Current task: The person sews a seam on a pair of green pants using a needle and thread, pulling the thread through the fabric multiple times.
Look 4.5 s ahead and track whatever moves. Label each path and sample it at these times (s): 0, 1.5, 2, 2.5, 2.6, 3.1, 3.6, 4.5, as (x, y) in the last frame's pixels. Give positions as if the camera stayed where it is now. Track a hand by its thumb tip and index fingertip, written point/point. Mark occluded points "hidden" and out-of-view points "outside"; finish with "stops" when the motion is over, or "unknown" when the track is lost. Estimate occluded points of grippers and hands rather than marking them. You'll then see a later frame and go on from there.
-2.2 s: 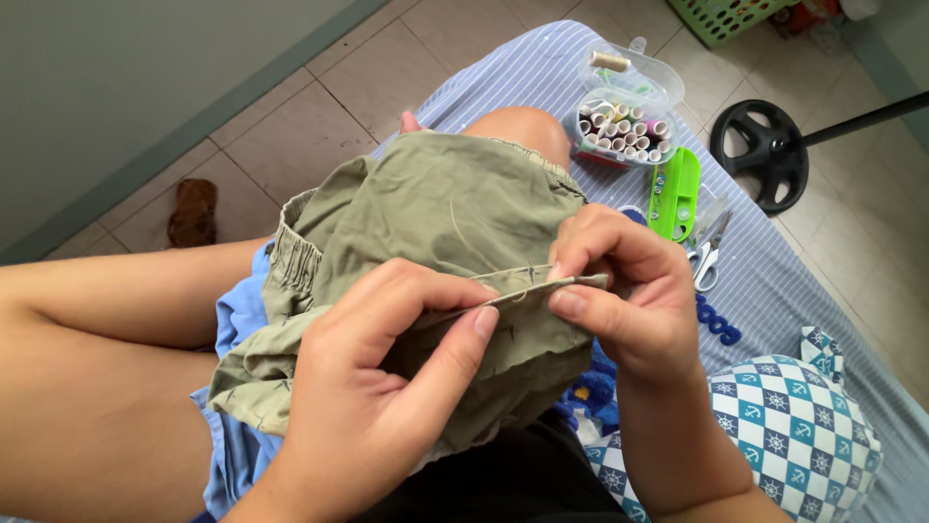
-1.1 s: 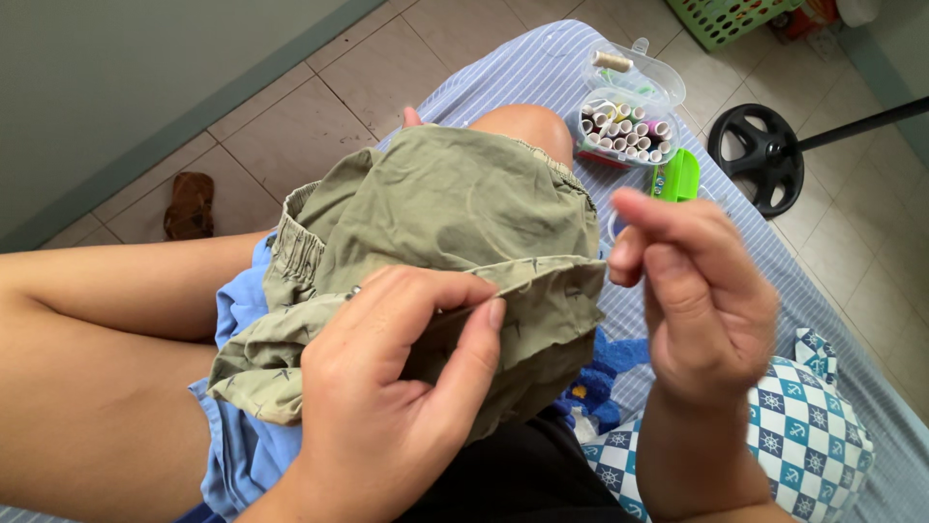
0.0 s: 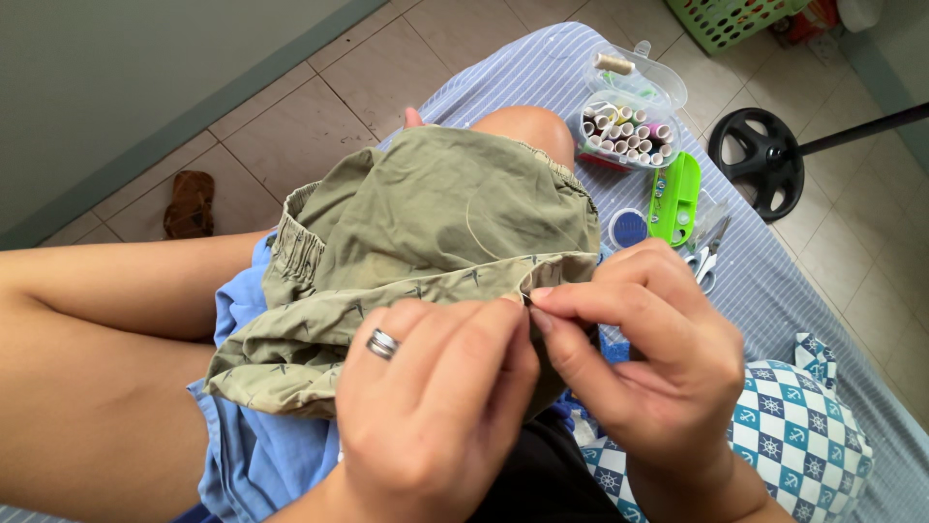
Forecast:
olive green pants: (433, 254) (430, 262) (446, 269) (436, 261) (443, 251) (465, 289) (459, 271) (533, 282)
sewing needle with beige thread: (525, 296) (530, 309) (561, 38) outside (545, 13) hidden hidden hidden
left hand: (518, 314)/(509, 297) (532, 340)/(540, 318) (500, 323)/(524, 311) (490, 346)/(505, 325) (476, 343)/(489, 318) (413, 252)/(429, 228) (437, 323)/(418, 252) (348, 227)/(332, 30)
right hand: (545, 308)/(552, 289) (543, 300)/(539, 293) outside outside/(542, 3) (574, 23)/(558, 41) (584, 258)/(533, 267) (526, 364)/(467, 364) outside/(892, 8)

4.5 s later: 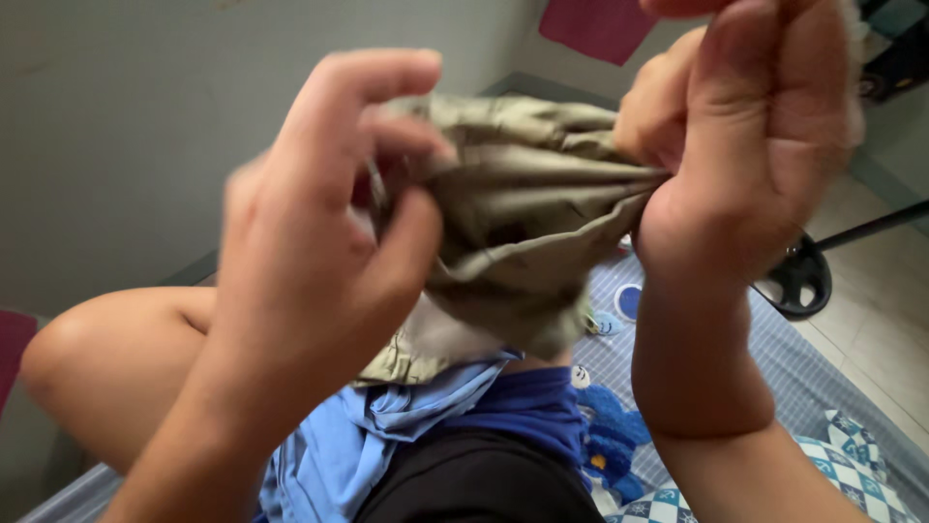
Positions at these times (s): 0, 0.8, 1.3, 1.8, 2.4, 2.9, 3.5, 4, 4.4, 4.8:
olive green pants: (508, 225) (475, 290) (472, 294) (460, 291) (462, 285) (448, 249) (453, 264) (451, 262) (469, 268) (466, 279)
left hand: (403, 199)/(404, 93) (440, 247)/(436, 226) (435, 262)/(450, 264) (429, 270)/(429, 258) (415, 303)/(448, 275) (475, 350)/(470, 318) (493, 366)/(484, 366) (493, 364)/(485, 362) (457, 289)/(444, 261) (431, 289)/(454, 275)
right hand: (729, 22)/(676, 70) (551, 285)/(512, 312) (564, 244)/(534, 292) (575, 343)/(556, 372) (575, 197)/(555, 242) (562, 242)/(555, 222) (559, 239)/(558, 221) (557, 239)/(553, 218) (580, 239)/(562, 235) (595, 228)/(568, 246)

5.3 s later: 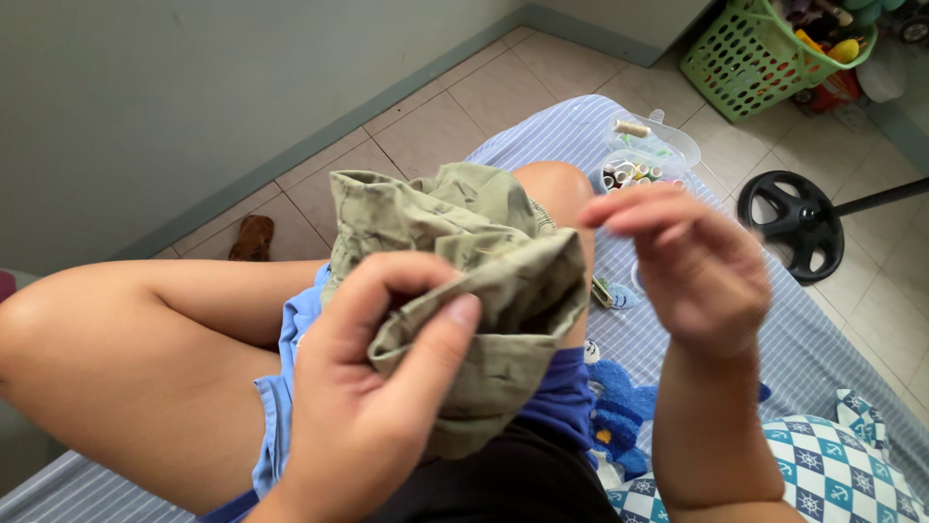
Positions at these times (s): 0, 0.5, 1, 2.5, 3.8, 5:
olive green pants: (472, 283) (468, 296) (467, 308) (586, 299) (535, 286) (489, 258)
sewing needle with beige thread: hidden (734, 191) hidden hidden hidden (613, 293)
left hand: (464, 312)/(457, 295) (403, 264)/(395, 249) (413, 307)/(446, 295) (532, 309)/(538, 252) (574, 293)/(561, 287) (572, 319)/(563, 303)
right hand: (666, 237)/(613, 244) outside/(907, 97) (899, 112)/(827, 119) (767, 346)/(812, 319) outside (627, 315)/(633, 305)

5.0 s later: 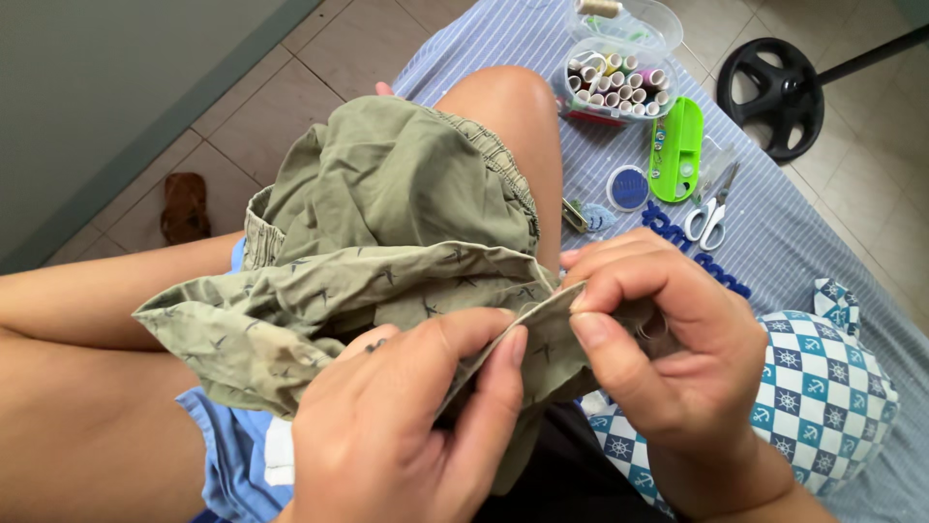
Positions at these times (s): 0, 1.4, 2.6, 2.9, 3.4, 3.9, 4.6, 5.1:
olive green pants: (399, 269) (438, 351) (384, 268) (383, 265) (380, 262) (369, 267) (360, 268) (366, 279)
sewing needle with beige thread: (569, 291) hidden (548, 345) (544, 342) (531, 333) (499, 317) (482, 300) (545, 282)
left hand: (515, 341)/(499, 327) (482, 219)/(459, 238) (502, 373)/(511, 357) (500, 364)/(520, 353) (507, 356)/(509, 352) (470, 342)/(475, 331) (475, 331)/(467, 323) (440, 360)/(443, 342)
right hand: (589, 317)/(595, 305) (572, 343)/(585, 338) (567, 342)/(577, 339) (566, 335)/(560, 330) (554, 332)/(547, 327) (528, 326)/(530, 301) (504, 329)/(509, 280) (552, 298)/(568, 280)

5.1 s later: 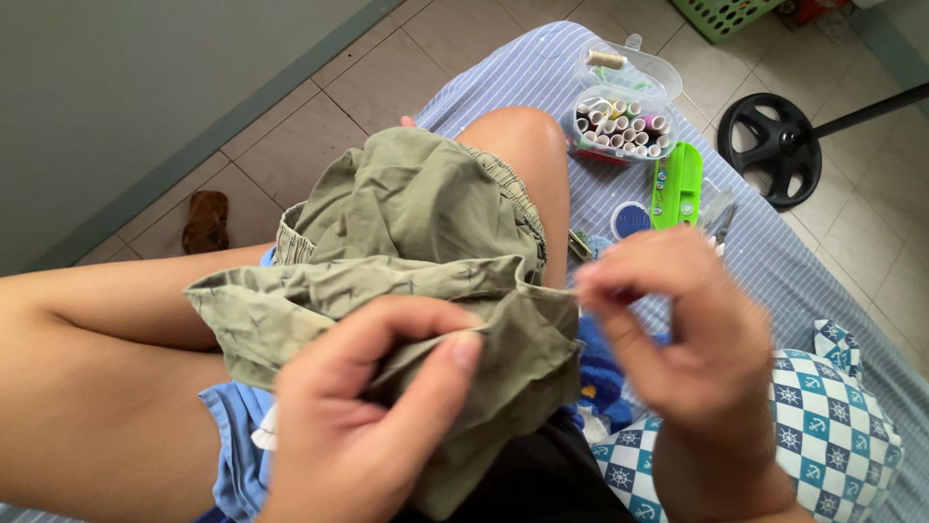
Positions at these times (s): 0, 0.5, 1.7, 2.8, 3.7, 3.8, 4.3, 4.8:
olive green pants: (406, 276) (402, 288) (394, 283) (407, 269) (405, 264) (404, 264) (407, 249) (421, 294)
sewing needle with beige thread: (569, 286) (519, 322) (509, 344) (516, 313) (532, 296) (579, 286) (579, 270) (579, 254)
left hand: (470, 354)/(472, 337) (490, 401)/(487, 382) (495, 375)/(482, 353) (494, 321)/(483, 312) (477, 287)/(463, 279) (474, 281)/(457, 279) (446, 271)/(432, 268) (475, 294)/(481, 279)
right hand: (574, 302)/(591, 284) (526, 296)/(528, 290) (504, 306)/(507, 324) (511, 337)/(520, 318) (696, 311)/(688, 298) (747, 270)/(730, 265) (928, 234)/(896, 252) (627, 262)/(618, 248)

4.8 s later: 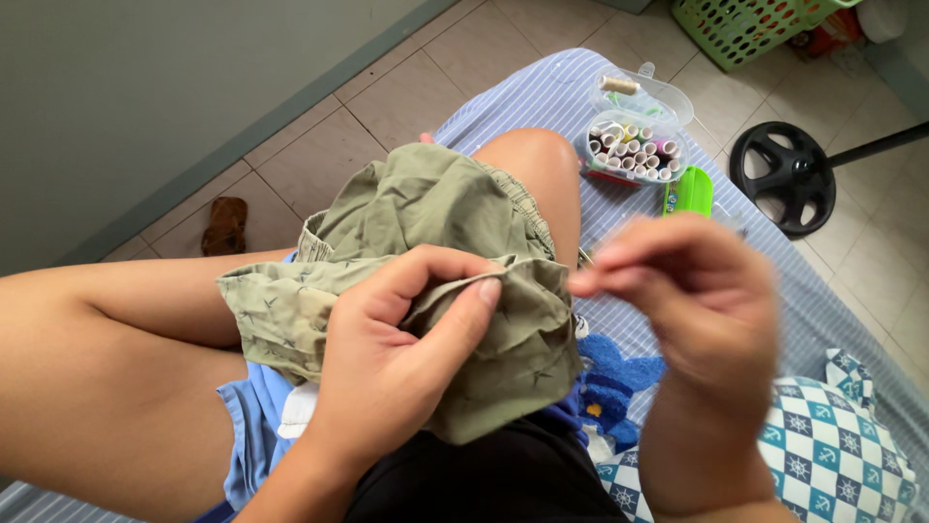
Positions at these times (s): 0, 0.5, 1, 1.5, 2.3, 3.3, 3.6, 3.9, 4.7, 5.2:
olive green pants: (436, 291) (415, 265) (412, 279) (412, 277) (410, 269) (407, 275) (403, 274) (405, 271) (401, 269) (397, 269)
sewing needle with beige thread: (584, 259) (510, 298) (511, 305) (502, 309) (507, 309) (501, 304) (486, 304) (484, 298) (495, 289) (506, 293)
left hand: (486, 292)/(491, 280) (479, 320)/(467, 317) (493, 325)/(478, 311) (477, 333)/(465, 328) (486, 322)/(478, 331) (486, 328)/(468, 320) (499, 326)/(488, 309) (487, 329)/(474, 308) (492, 319)/(480, 297) (505, 329)/(489, 303)
right hand: (628, 267)/(620, 254) (545, 316)/(548, 304) (531, 305)/(536, 296) (519, 312)/(524, 300) (522, 311)/(524, 310) (515, 297)/(522, 285) (502, 296)/(503, 290) (497, 299)/(494, 284) (514, 290)/(518, 277) (527, 294)/(529, 284)

